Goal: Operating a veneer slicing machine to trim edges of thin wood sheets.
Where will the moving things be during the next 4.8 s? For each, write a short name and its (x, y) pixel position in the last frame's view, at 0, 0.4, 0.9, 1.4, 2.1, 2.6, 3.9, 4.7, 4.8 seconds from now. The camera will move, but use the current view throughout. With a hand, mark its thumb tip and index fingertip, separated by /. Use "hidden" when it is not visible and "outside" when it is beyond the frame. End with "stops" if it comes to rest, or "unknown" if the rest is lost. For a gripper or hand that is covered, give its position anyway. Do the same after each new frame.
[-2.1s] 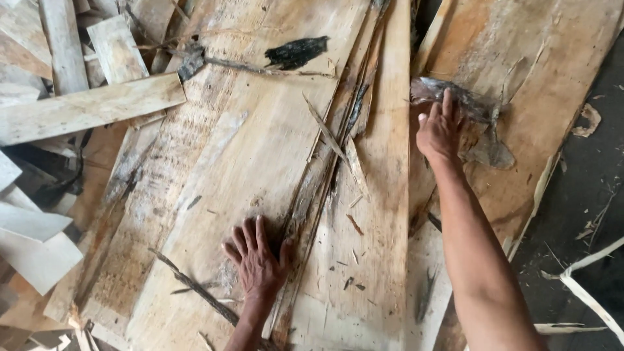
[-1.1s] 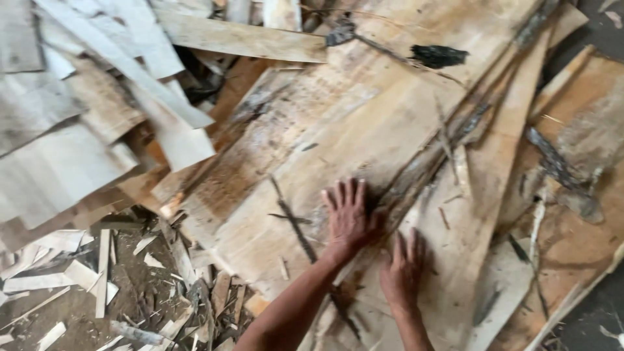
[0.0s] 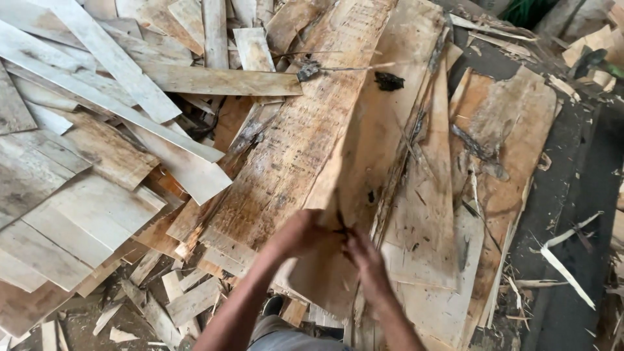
wide tan veneer sheet with a pale spot: (375, 141) (437, 169) (429, 181) (445, 187) (490, 211) (483, 214) (479, 274) (510, 342) outside
left hand: (332, 229)/(334, 228) (436, 286)/(424, 285) (358, 256)/(349, 226) (358, 249)/(349, 222) (355, 254)/(347, 227) (350, 250)/(340, 223) outside/(436, 339) outside outside
right hand: (353, 240)/(354, 224) (434, 239)/(429, 235) (443, 266)/(460, 265) (455, 270)/(463, 273) (484, 317)/(486, 309) (467, 311)/(477, 301) outside outside outside

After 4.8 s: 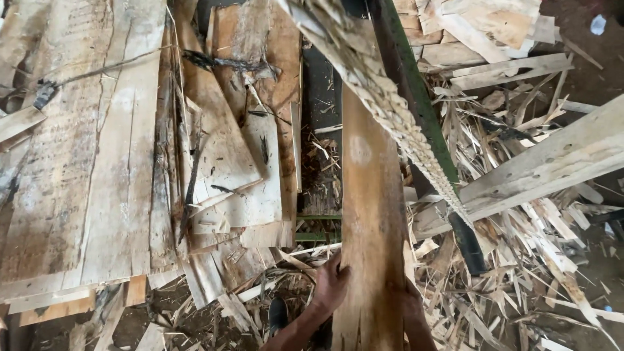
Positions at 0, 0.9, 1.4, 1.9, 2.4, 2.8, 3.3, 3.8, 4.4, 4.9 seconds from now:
wide tan veneer sheet with a pale spot: (371, 185) (372, 156) (369, 106) (362, 127) (374, 105) (364, 102) (365, 106) (365, 105) (351, 113) (351, 100)
green cutter blade lever with black handle: (421, 112) (421, 112) (421, 112) (418, 94) (427, 81) (414, 81) (406, 98) (405, 105) (413, 107) (412, 92)
left hand: (343, 267)/(345, 245) (336, 253)/(333, 239) (338, 204)/(370, 201) (352, 234)/(350, 224) (367, 205)/(362, 195) (362, 201)/(353, 189) (369, 200)/(361, 190) (366, 190)/(360, 181) (346, 208)/(329, 193) (373, 213)/(360, 187)
right hand: (389, 286)/(389, 276) (383, 231)/(391, 211) (350, 197)/(357, 177) (475, 226)/(454, 225) (476, 225)/(473, 202) (467, 233)/(463, 211) (448, 238)/(458, 212) (446, 243)/(449, 223) (458, 242)/(459, 225) (448, 236)/(456, 225)

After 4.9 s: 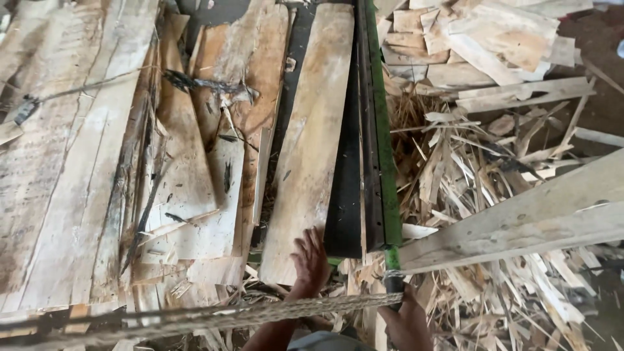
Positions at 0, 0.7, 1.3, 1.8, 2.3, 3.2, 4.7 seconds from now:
wide tan veneer sheet with a pale spot: (310, 137) (314, 147) (327, 165) (319, 152) (316, 149) (298, 162) (84, 202)
green cutter blade lever with black handle: (378, 132) (378, 128) (372, 130) (355, 130) (353, 136) (353, 141) (362, 130)
left hand: (320, 257)/(310, 228) (287, 243)/(287, 247) (300, 254)/(294, 242) (306, 258)/(298, 235) (306, 240)/(305, 225) (281, 261)/(278, 240) (115, 314)/(111, 300)
right hand: (380, 301)/(395, 287) (379, 307)/(391, 287) (381, 306)/(392, 285) (365, 305)/(375, 286) stops

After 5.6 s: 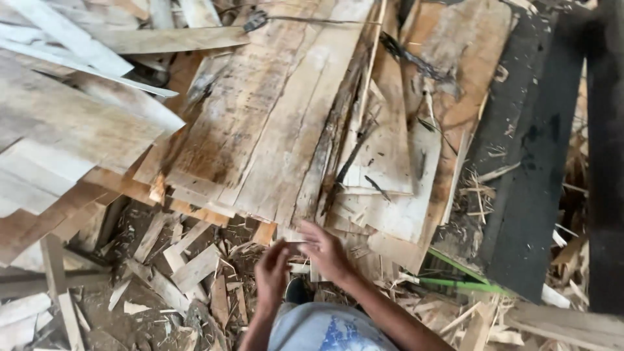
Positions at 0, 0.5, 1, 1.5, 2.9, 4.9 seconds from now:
brown veneer strip with dark speckles: (244, 83) (244, 83) (244, 83) (247, 61) (240, 49) (479, 192)
left hand: (283, 247)/(280, 235) (316, 230)/(300, 207) (253, 182)/(221, 182) (235, 161)/(223, 167) (219, 158)/(220, 165) (441, 175)/(445, 173)
right hand: (301, 242)/(301, 218) (371, 232)/(376, 221) (312, 212)/(310, 198) (298, 208)/(295, 198) (278, 187)/(275, 178) unknown

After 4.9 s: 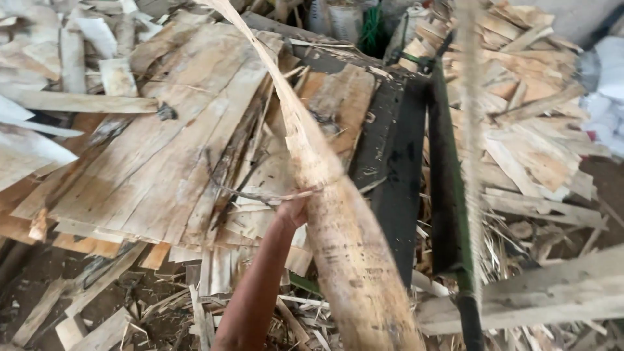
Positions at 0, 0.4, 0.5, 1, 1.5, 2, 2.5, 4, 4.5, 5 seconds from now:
brown veneer strip with dark speckles: (327, 190) (365, 214) (377, 211) (387, 215) (389, 208) (400, 209) (401, 207) (402, 183) (391, 185) (405, 172)
green cutter blade lever with black handle: (447, 180) (447, 180) (447, 180) (447, 180) (447, 180) (447, 180) (447, 180) (445, 183) (433, 187) (450, 184)
left hand: (315, 188)/(321, 187) (357, 175)/(357, 179) (355, 166)/(347, 170) (320, 240)/(323, 240) (367, 305)/(365, 286) (352, 269)/(357, 269) (368, 305)/(364, 284) (383, 255)/(375, 235) (368, 265)/(363, 250) (384, 281)/(369, 247)

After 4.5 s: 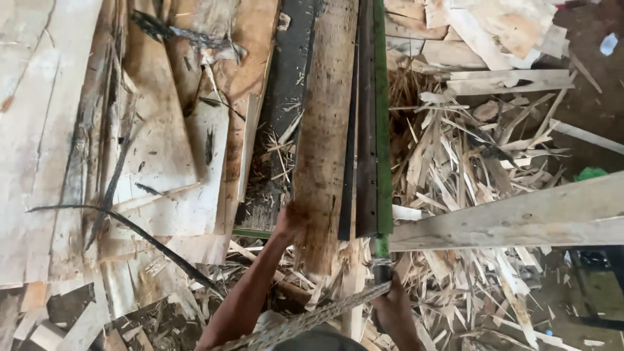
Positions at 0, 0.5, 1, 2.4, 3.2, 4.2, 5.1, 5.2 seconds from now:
brown veneer strip with dark speckles: (324, 122) (321, 113) (316, 116) (323, 152) (323, 141) (317, 155) (319, 155) (335, 158)
green cutter blade lever with black handle: (374, 117) (394, 115) (396, 117) (396, 120) (401, 115) (389, 114) stops
left hand: (307, 218)/(303, 200) (312, 243)/(289, 212) (305, 222)/(299, 202) (310, 213)/(310, 201) (309, 221)/(303, 191) (301, 244)/(295, 212) (296, 246)/(297, 212) (307, 250)/(312, 216)
right hand: (368, 287)/(377, 272) (379, 286)/(390, 273) (378, 287)/(388, 275) (378, 292)/(389, 276) (381, 296)/(394, 271) (375, 292)/(384, 279) (373, 291)/(384, 278) (372, 286)/(382, 276)

